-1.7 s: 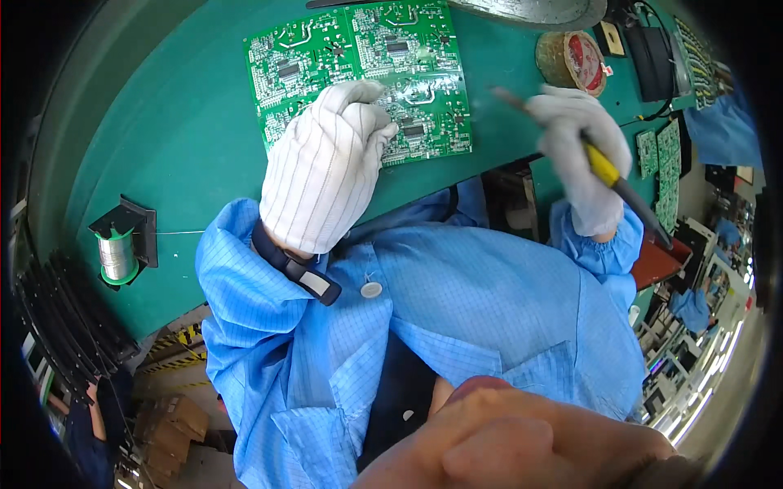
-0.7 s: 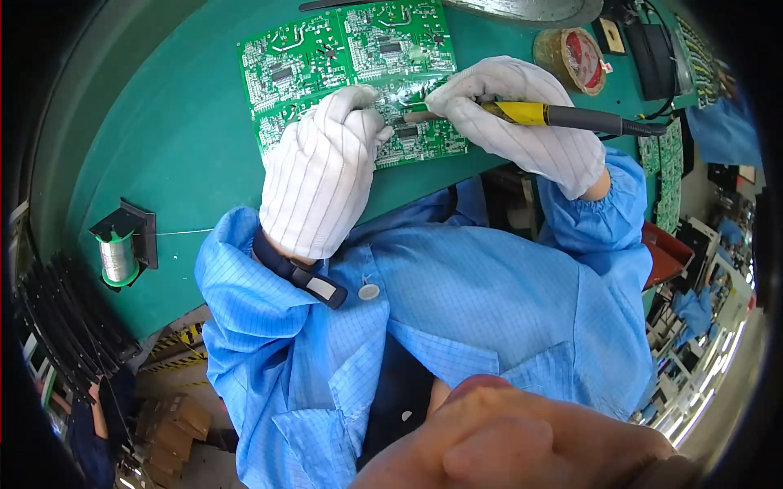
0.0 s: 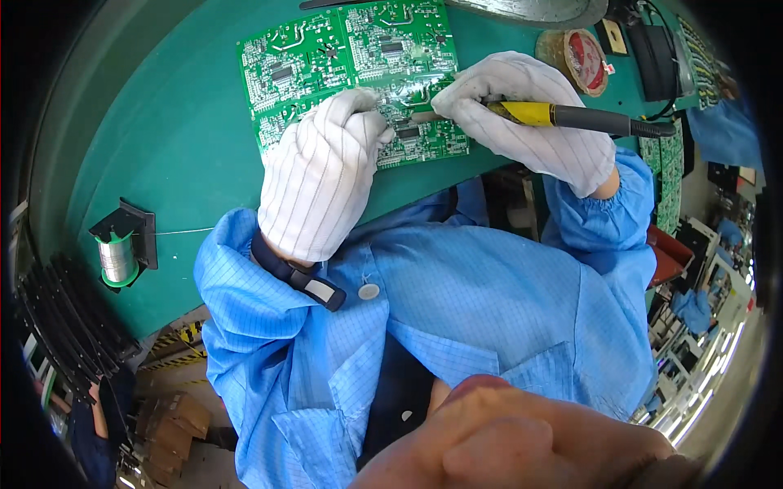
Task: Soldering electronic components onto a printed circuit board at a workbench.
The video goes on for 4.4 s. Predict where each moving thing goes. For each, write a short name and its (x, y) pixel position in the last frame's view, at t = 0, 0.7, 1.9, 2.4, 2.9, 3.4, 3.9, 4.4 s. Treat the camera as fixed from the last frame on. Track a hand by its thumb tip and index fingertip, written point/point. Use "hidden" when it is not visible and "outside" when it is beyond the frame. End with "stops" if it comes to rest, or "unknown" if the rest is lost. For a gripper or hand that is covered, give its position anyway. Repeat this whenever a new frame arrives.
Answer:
yellow and black soldering iron: (530, 114) (633, 180) (532, 117) (534, 119) (539, 122) (566, 121) (634, 162) (530, 98)
right hand: (458, 114)/(457, 101) (633, 137)/(621, 112) (465, 122)/(456, 98) (474, 103)/(458, 101) (480, 103)/(463, 101) (509, 105)/(495, 93) (614, 114)/(605, 91) (465, 109)/(450, 97)

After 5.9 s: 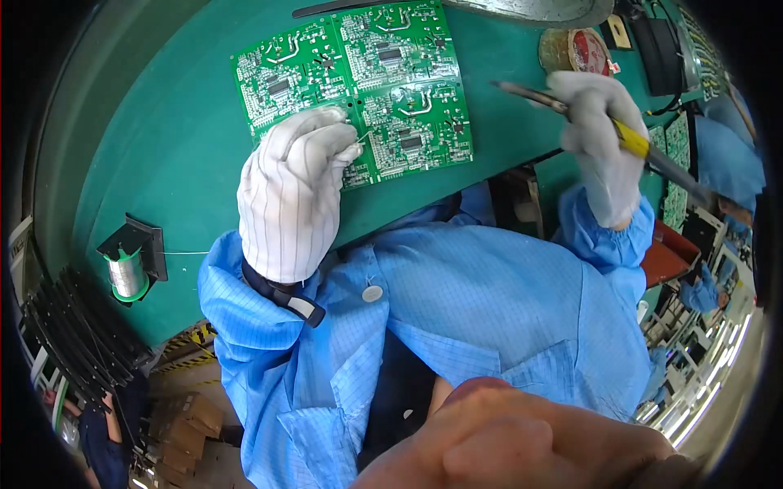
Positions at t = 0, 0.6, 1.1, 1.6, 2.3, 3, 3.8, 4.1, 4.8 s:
yellow and black soldering iron: (626, 137) (618, 152) (543, 162) (582, 157) (625, 163) (497, 155) (525, 202) (551, 205) (652, 192)
green circuit board panel: (354, 93) (354, 93) (354, 93) (401, 92) (424, 88) (411, 92) (420, 89) (419, 86) (415, 82)
thin solder wire: (187, 253) (188, 268) (177, 289) (187, 286) (180, 292) (185, 294) (192, 298) (193, 298) (200, 298)
left hand: (343, 147)/(348, 132) (326, 163)/(327, 145) (252, 155)/(246, 139) (302, 146)/(292, 121) (281, 139)/(287, 131) (316, 181)/(308, 173) (310, 202)/(311, 199) (307, 201)/(311, 199) (322, 198)/(324, 194)
right hand: (578, 101)/(556, 86) (609, 121)/(612, 86) (521, 163)/(497, 98) (584, 123)/(538, 83) (612, 127)/(610, 91) (439, 123)/(407, 110) (469, 173)/(444, 164) (501, 168)/(476, 161) (643, 141)/(624, 116)

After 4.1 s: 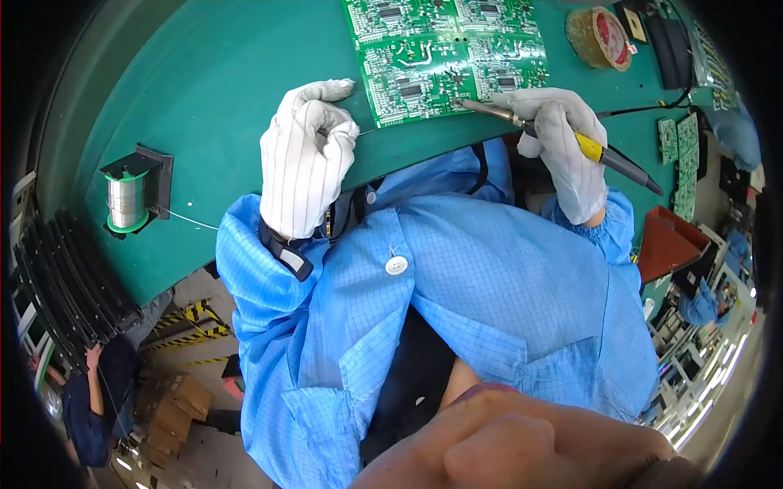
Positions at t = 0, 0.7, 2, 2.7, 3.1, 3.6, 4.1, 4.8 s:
yellow and black soldering iron: (585, 145) (669, 157) (603, 127) (601, 110) (625, 139) (653, 132) (537, 84) (504, 72)
green circuit board panel: (461, 34) (455, 33) (453, 32) (451, 36) (443, 52) stops
left hand: (339, 129)/(342, 128) (356, 125)/(357, 123) (352, 114)/(350, 112) (350, 92)/(345, 91) (333, 93)/(326, 93) (336, 98)/(327, 98) (338, 89)/(340, 93) (353, 110)/(340, 109)
right hand: (538, 107)/(514, 102) (659, 107)/(641, 88) (580, 85)/(550, 58) (584, 67)/(543, 44) (617, 105)/(578, 73) (627, 84)/(588, 55) (480, 45)/(445, 38) (434, 78)/(417, 66)

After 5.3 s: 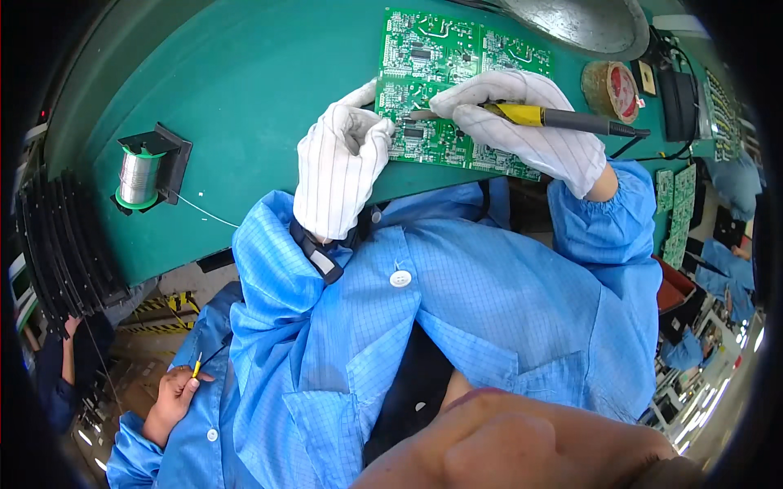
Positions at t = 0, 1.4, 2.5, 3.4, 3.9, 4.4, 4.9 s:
yellow and black soldering iron: (521, 115) (594, 122) (529, 143) (575, 156) (632, 154) (628, 168) (528, 140)
green circuit board panel: (476, 90) (479, 91) (477, 89) (479, 92) (459, 94) (465, 91) (477, 90)
left hand: (383, 129)/(368, 125) (383, 131)/(370, 125) (384, 131)/(376, 123) (384, 130)/(377, 126) (392, 120)/(380, 89) (391, 120)/(381, 99) (389, 130)/(379, 110)
right hand: (456, 119)/(443, 106) (544, 107)/(524, 84) (461, 131)/(455, 120) (526, 134)/(514, 109) (620, 132)/(628, 105) (596, 119)/(584, 87) (463, 125)/(455, 115)

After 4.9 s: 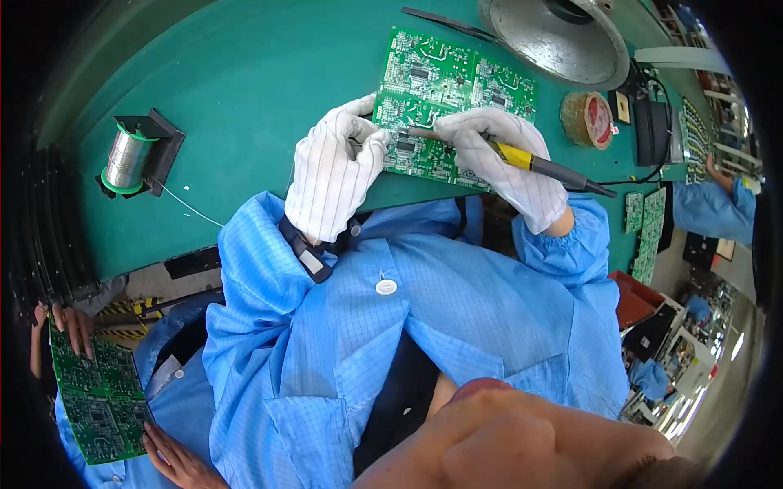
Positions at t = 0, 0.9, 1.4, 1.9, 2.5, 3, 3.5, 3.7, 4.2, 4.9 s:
yellow and black soldering iron: (514, 155) (511, 150) (614, 200) (535, 171) (523, 184) (510, 173) (511, 173) (523, 177) (610, 208) (511, 179)
thin solder wire: (194, 210) (194, 210) (191, 205) (184, 196) (193, 208) stops
left hand: (381, 141)/(372, 121) (380, 141)/(374, 106) (377, 140)/(375, 122) (394, 124)/(384, 124) (383, 146)/(376, 126) (383, 150)/(371, 124) (384, 154)/(370, 149) stops
right hand: (455, 139)/(447, 129) (451, 143)/(440, 127) (604, 154)/(602, 129) (492, 146)/(476, 123) (467, 159)/(460, 148) (449, 165)/(445, 146) (450, 166)/(444, 148) (468, 164)/(459, 142) (586, 159)/(589, 139) (451, 173)/(448, 153)

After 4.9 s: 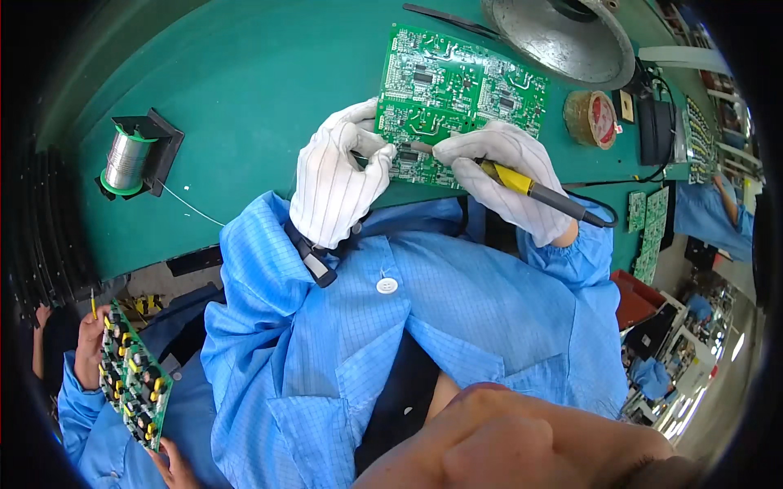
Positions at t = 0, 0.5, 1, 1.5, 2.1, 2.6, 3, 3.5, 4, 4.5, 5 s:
yellow and black soldering iron: (513, 180) (521, 177) (606, 189) (502, 195) (607, 203) (522, 178) (513, 179) (521, 178) (511, 181) (524, 176) (620, 197)
left hand: (384, 157)/(372, 151) (384, 157)/(373, 155) (385, 154)/(375, 150) (387, 151)/(377, 147) (386, 151)/(376, 150) (385, 152)/(376, 150) (388, 152)/(377, 152) (386, 152)/(376, 152) (390, 153)/(383, 147) (393, 150)/(382, 144) (385, 138)/(374, 139)
right hand: (453, 173)/(449, 153) (458, 167)/(454, 151) (594, 152)/(596, 128) (449, 181)/(447, 158) (594, 155)/(597, 134) (469, 163)/(464, 145) (454, 171)/(450, 150) (460, 163)/(458, 145) (453, 170)/(452, 149) (465, 161)/(463, 142) (617, 162)/(626, 144)

